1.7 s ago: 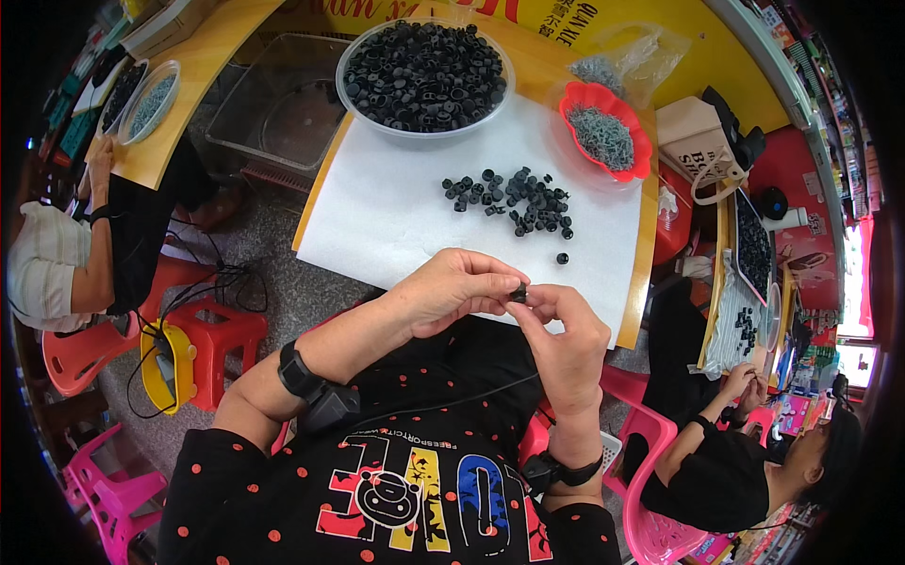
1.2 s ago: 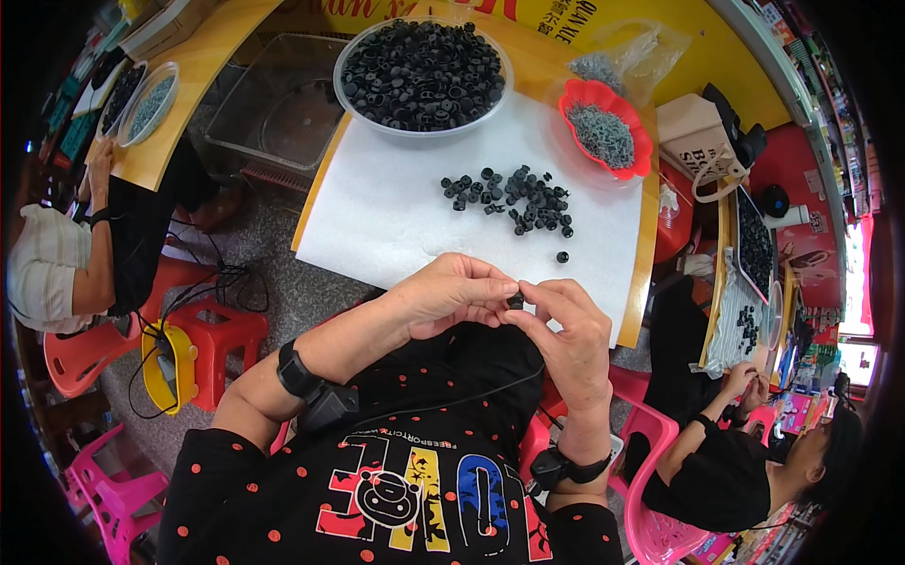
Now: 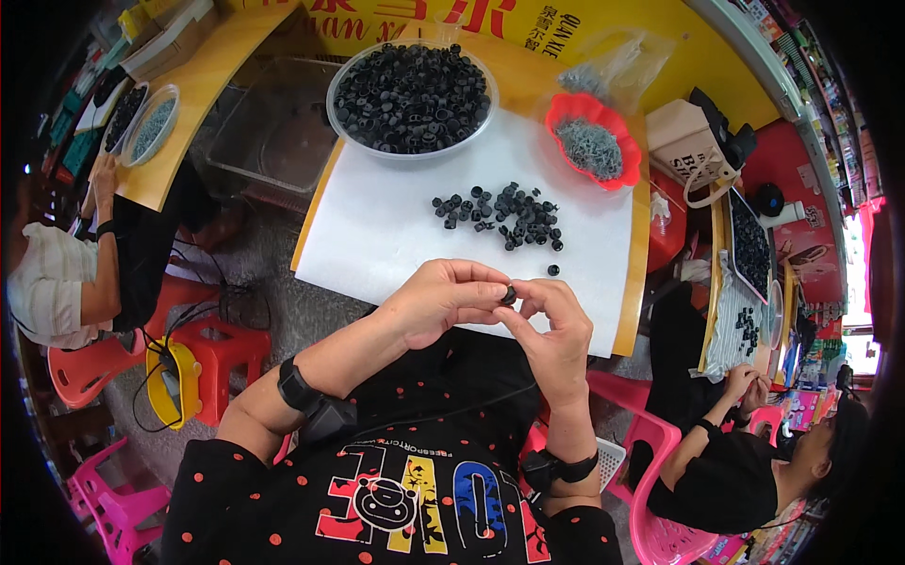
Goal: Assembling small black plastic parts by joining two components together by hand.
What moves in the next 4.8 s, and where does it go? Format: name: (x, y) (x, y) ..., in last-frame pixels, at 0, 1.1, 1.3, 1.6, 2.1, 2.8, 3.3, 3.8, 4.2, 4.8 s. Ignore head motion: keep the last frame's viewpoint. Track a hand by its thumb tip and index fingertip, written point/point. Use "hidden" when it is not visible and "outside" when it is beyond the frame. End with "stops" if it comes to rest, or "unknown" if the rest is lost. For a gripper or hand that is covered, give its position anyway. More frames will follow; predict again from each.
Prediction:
black plastic cap: (508, 295) (517, 294) (517, 292) (513, 297) (518, 311) (554, 361) (521, 342) (516, 334) (514, 345) (510, 342)
left hand: (496, 279)/(505, 282) (498, 310)/(509, 271) (500, 311)/(522, 280) (501, 307)/(521, 282) (506, 320)/(523, 299) (498, 319)/(507, 301) (510, 330)/(514, 328) (504, 316)/(518, 322) (500, 314)/(512, 329) (494, 323)/(512, 333)
right hand: (503, 310)/(516, 281) (517, 301)/(515, 281) (527, 291)/(517, 285) (523, 292)/(508, 287) (519, 319)/(508, 308) (532, 388)/(542, 341) (511, 353)/(524, 319) (506, 345)/(520, 314) (506, 355)/(519, 325) (503, 352)/(515, 324)

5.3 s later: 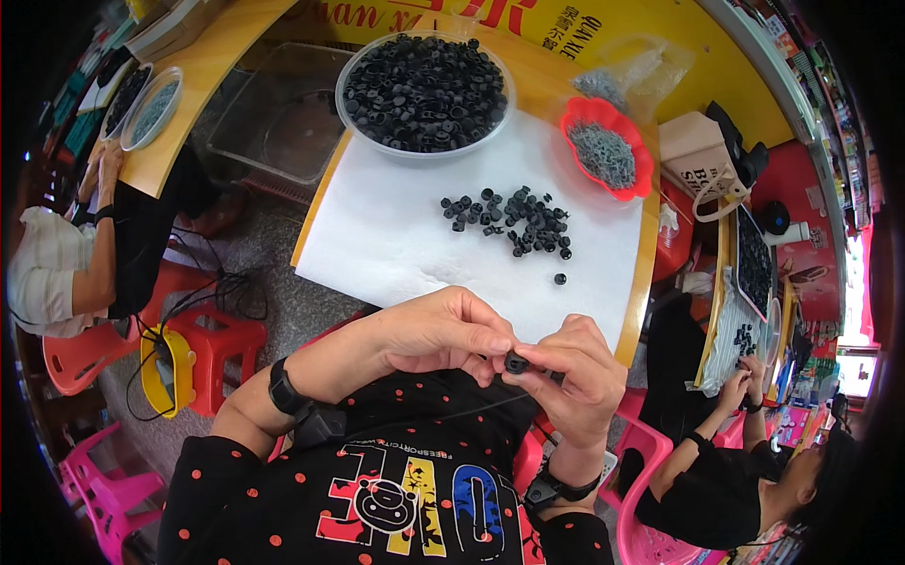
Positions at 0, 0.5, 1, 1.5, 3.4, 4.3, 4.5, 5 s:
black plastic cap: (516, 363) (490, 342) (501, 345) (518, 313) (514, 314) (516, 304) (517, 320) (519, 333)
left hand: (501, 336)/(511, 354) (479, 323)/(503, 331) (482, 330)/(503, 339) (499, 304)/(515, 296) (511, 296)/(517, 301) (505, 299)/(519, 297) (507, 323)/(523, 307) (506, 334)/(524, 318)
right hand: (504, 374)/(519, 348) (491, 349)/(499, 326) (495, 355)/(506, 331) (515, 327)/(533, 302) (507, 316)/(520, 308) (512, 309)/(524, 303) (511, 326)/(525, 313) (512, 341)/(535, 329)

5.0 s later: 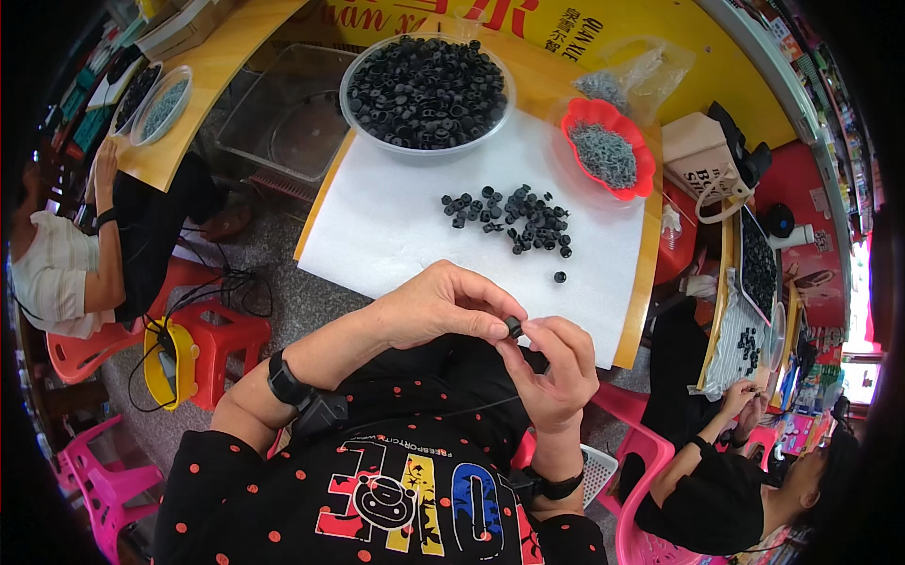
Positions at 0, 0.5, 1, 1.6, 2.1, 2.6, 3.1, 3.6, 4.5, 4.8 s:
black plastic cap: (513, 326) (517, 319) hidden hidden hidden hidden hidden (512, 302) (496, 287) (498, 293)
left hand: (500, 327)/(519, 312) (510, 311)/(517, 302) (512, 300)/(514, 294) (506, 302)/(519, 299) (516, 311)/(523, 309) (521, 313)/(524, 316) (521, 313)/(522, 317) (523, 313)/(527, 308) (485, 278)/(505, 275) (487, 276)/(505, 279)
right hand: (507, 335)/(529, 321) (510, 321)/(520, 302) (511, 311)/(522, 301) (514, 322)/(524, 310) (523, 330)/(535, 313) (526, 333)/(535, 315) (522, 330)/(534, 314) (526, 328)/(540, 311) (523, 324)/(537, 305) (515, 322)/(529, 301)

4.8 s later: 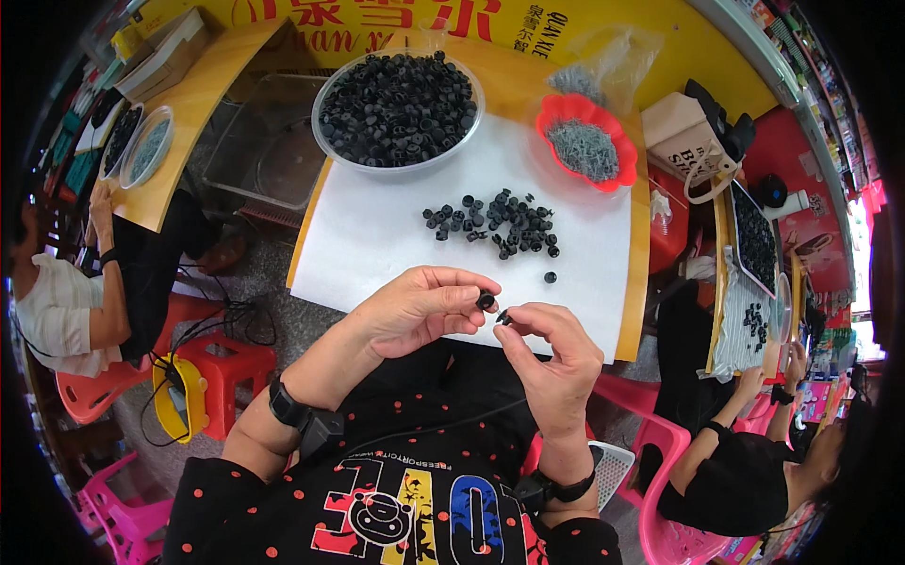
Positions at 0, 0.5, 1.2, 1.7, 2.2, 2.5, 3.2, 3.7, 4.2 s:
black plastic cap: (485, 301) (488, 310) (490, 318) (493, 317) (491, 317) (490, 324) (499, 318) (509, 314) (502, 332)
left hand: (471, 286)/(491, 286) (475, 289)/(493, 298) (480, 300)/(497, 306) (483, 294)/(499, 305) (483, 298)/(498, 305) (481, 306)/(496, 308) (491, 299)/(495, 309) (497, 295)/(504, 306) (492, 320)/(492, 326)
right hand: (504, 328)/(515, 307) (499, 330)/(510, 308) (491, 334)/(503, 317) (498, 331)/(510, 314) (499, 330)/(508, 315) (491, 337)/(501, 308) (496, 330)/(504, 302) (507, 323)/(515, 298) (489, 343)/(500, 323)

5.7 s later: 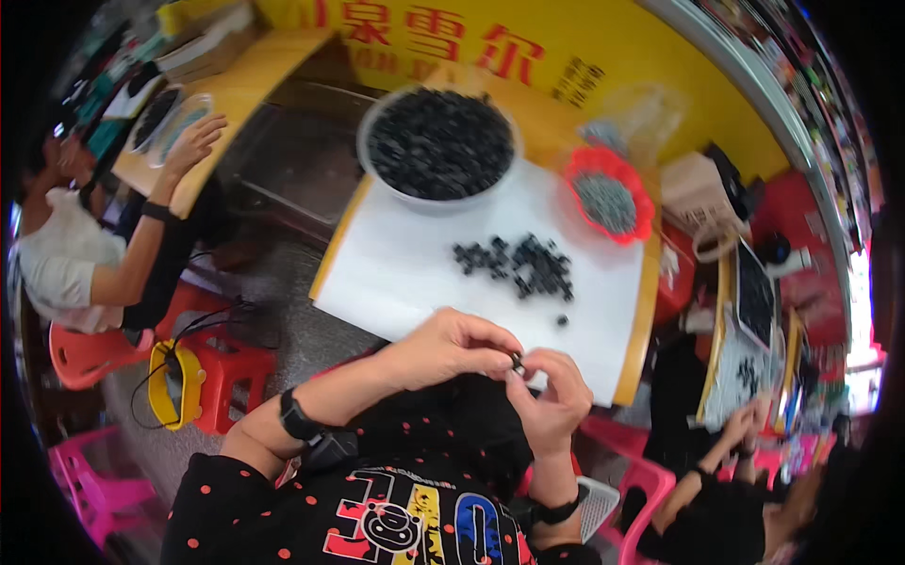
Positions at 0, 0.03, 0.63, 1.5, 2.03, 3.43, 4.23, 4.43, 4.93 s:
left hand: (504, 359)/(518, 347) (502, 359)/(516, 348) (296, 165)/(282, 163) (459, 312)/(466, 303) (569, 248)/(569, 241) (596, 227)/(600, 224) (599, 217)/(598, 218) (590, 172)/(588, 174) (591, 280)/(591, 277)
right hand: (514, 370)/(527, 358) (513, 370)/(525, 359) (571, 338)/(575, 330) (543, 302)/(548, 289) (577, 334)/(584, 328) (578, 344)/(587, 336) (594, 340)/(596, 330) (594, 331)/(596, 321) (597, 344)/(599, 336)

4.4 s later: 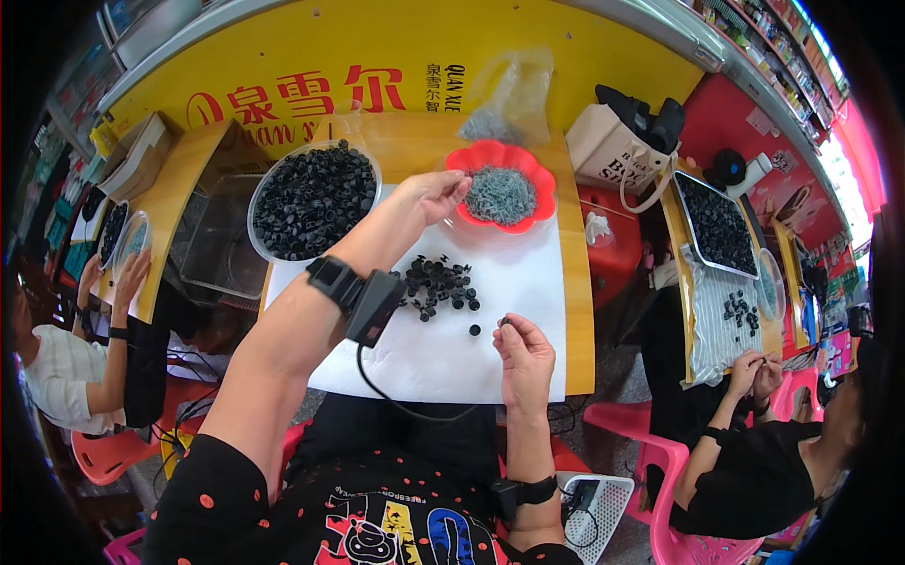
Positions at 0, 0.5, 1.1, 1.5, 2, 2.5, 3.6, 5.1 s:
small black plastic disc: (503, 322) (516, 334) (512, 367) (435, 382) (430, 379) (435, 378) (433, 368) (445, 373)
small grey pin: hidden hidden hidden (413, 381) (413, 381) (419, 382) (419, 369) (438, 381)
left hand: (459, 167)/(460, 170) (499, 273)/(499, 269) (442, 342)/(444, 342) (395, 376)/(407, 368) (400, 378)/(410, 371) (405, 379)/(412, 371) (404, 369)/(411, 363) (429, 367)/(438, 364)
right hand: (505, 325)/(507, 314) (518, 337)/(519, 327) (519, 370)/(508, 348) (436, 390)/(436, 366) (430, 388)/(431, 364) (434, 388)/(436, 366) (430, 379)/(433, 360) (450, 380)/(451, 366)

